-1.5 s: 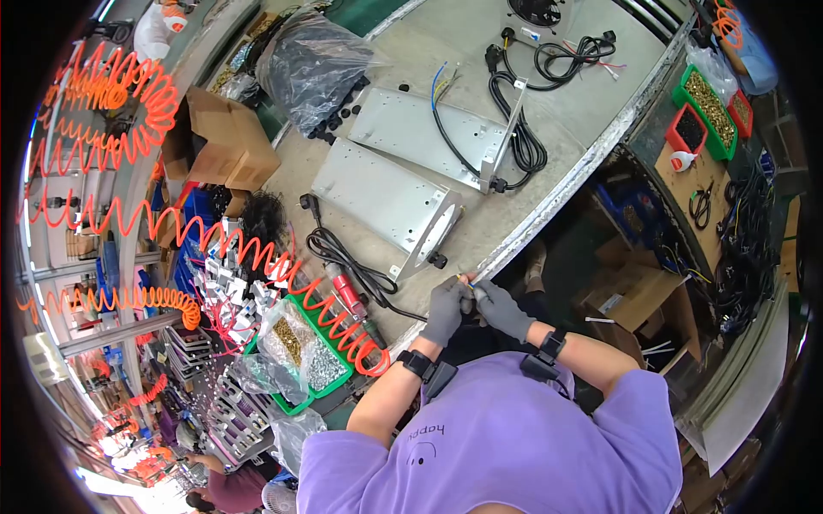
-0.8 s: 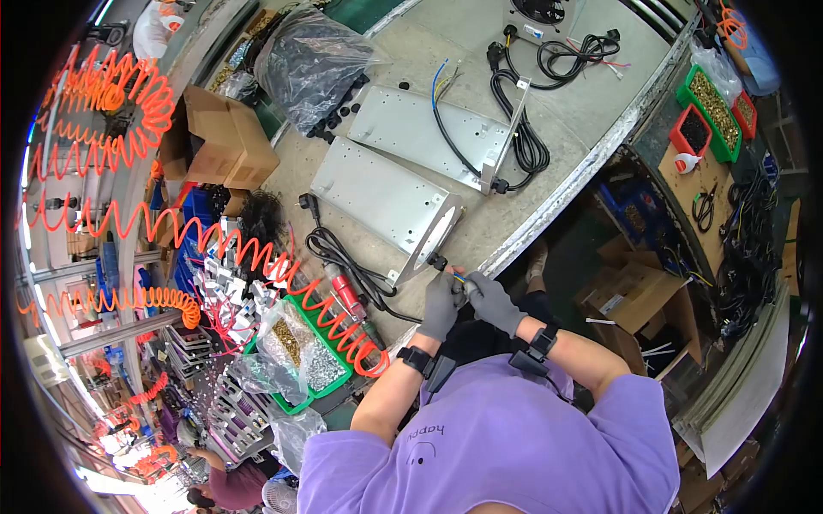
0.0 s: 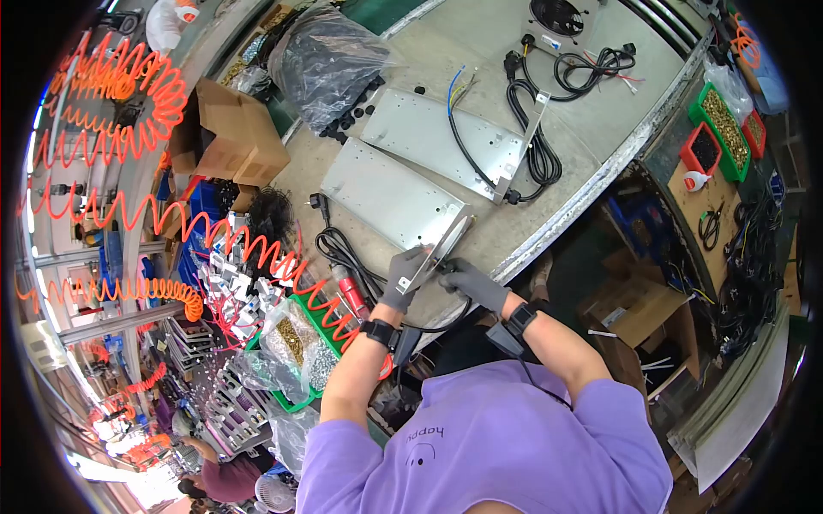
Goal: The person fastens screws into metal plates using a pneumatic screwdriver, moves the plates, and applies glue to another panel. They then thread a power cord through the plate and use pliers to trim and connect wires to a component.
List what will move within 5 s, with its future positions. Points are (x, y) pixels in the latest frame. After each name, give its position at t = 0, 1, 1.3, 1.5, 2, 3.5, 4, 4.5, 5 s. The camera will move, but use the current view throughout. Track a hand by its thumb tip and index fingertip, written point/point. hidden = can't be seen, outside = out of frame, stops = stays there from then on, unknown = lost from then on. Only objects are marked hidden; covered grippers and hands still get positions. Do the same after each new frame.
black power cord with plug: (360, 276) (418, 300) (399, 289) (399, 289) (399, 289) (399, 289) (399, 289) (419, 303) (372, 282)
black power cord with plug: (538, 145) (538, 145) (538, 145) (538, 145) (538, 145) (527, 110) (503, 97) (511, 149) (511, 149)
small white transformer with red wires: hidden hidden hidden (282, 271) (281, 277) (391, 123) stops
small white transformer with red wires: hidden hidden hidden hidden (282, 285) (362, 121) stops
left hand: (430, 253)/(432, 253) (368, 231)/(368, 222) (267, 290)/(265, 284) (262, 292)/(259, 286) (262, 294)/(261, 294) (447, 83)/(451, 88) (385, 139)/(396, 148) (342, 216)/(345, 225) (366, 184)/(362, 180)
right hand: (444, 280)/(445, 279) (449, 287)/(444, 271) (442, 345)/(433, 325) (369, 324)/(362, 289) (317, 300)/(327, 259) (474, 67)/(464, 64) (437, 23)/(427, 22) (340, 135)/(350, 146) (360, 157)/(377, 178)

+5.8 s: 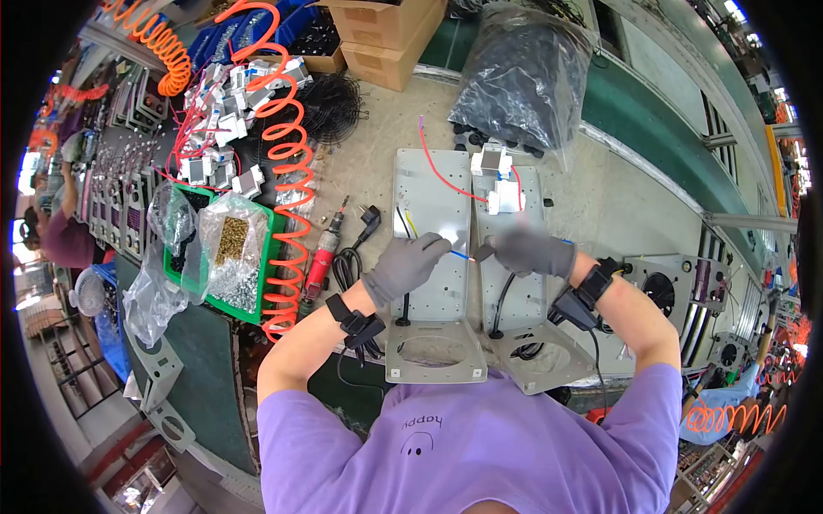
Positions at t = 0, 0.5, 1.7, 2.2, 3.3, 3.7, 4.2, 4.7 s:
black power cord with plug: (352, 283) (352, 280) (382, 335) (392, 346) (367, 338) (358, 341) stops
black scissors with green-wrapped handle: hidden hidden (557, 458) (557, 458) (574, 322) (423, 242) stops
left hand: (437, 256)/(444, 246) (438, 260)/(449, 248) (455, 253)/(457, 249) (457, 252)/(460, 252) (427, 227)/(432, 228) (400, 217)/(407, 215) (406, 217)/(414, 221) (408, 216)/(416, 222)
right hand: (490, 244)/(480, 263) (474, 262)/(473, 269) (485, 486)/(491, 480) (480, 496)/(485, 502) (531, 329)/(569, 279) (434, 263)/(459, 234) (431, 262)/(455, 233) (431, 255)/(457, 235)

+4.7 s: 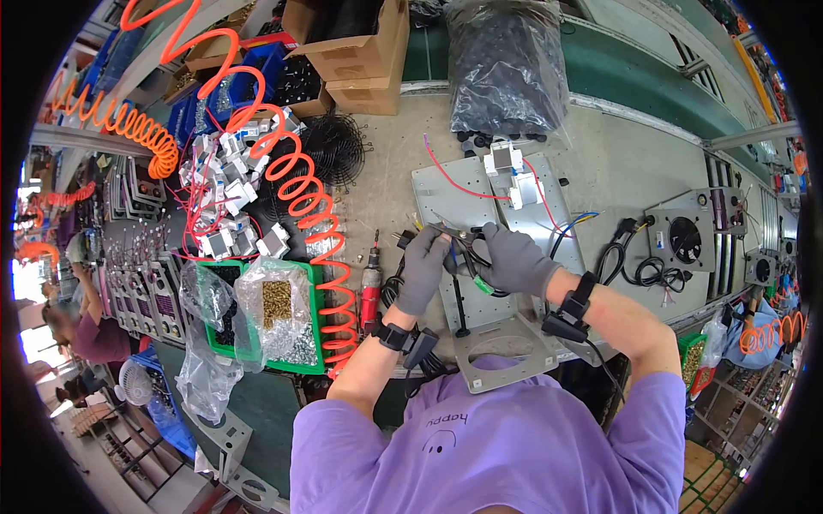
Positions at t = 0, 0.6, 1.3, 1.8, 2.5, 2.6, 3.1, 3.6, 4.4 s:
black scissors with green-wrapped handle: (471, 252) (493, 245) (490, 247) (496, 248) (504, 225) (505, 222) (491, 243) (489, 246) (496, 244)
left hand: (446, 236)/(454, 238) (445, 237)/(453, 244) (447, 245)/(454, 241) (457, 247)/(465, 246) (473, 251)/(476, 251) (473, 251)/(477, 250) (452, 239)/(458, 241) stops
right hand: (476, 266)/(494, 240) (487, 268)/(505, 248) (490, 270)/(509, 234) (496, 270)/(514, 238) (480, 238)/(494, 228) (484, 233)/(493, 230) (492, 257)/(510, 230) (494, 260)/(509, 235) (499, 259)/(517, 237)

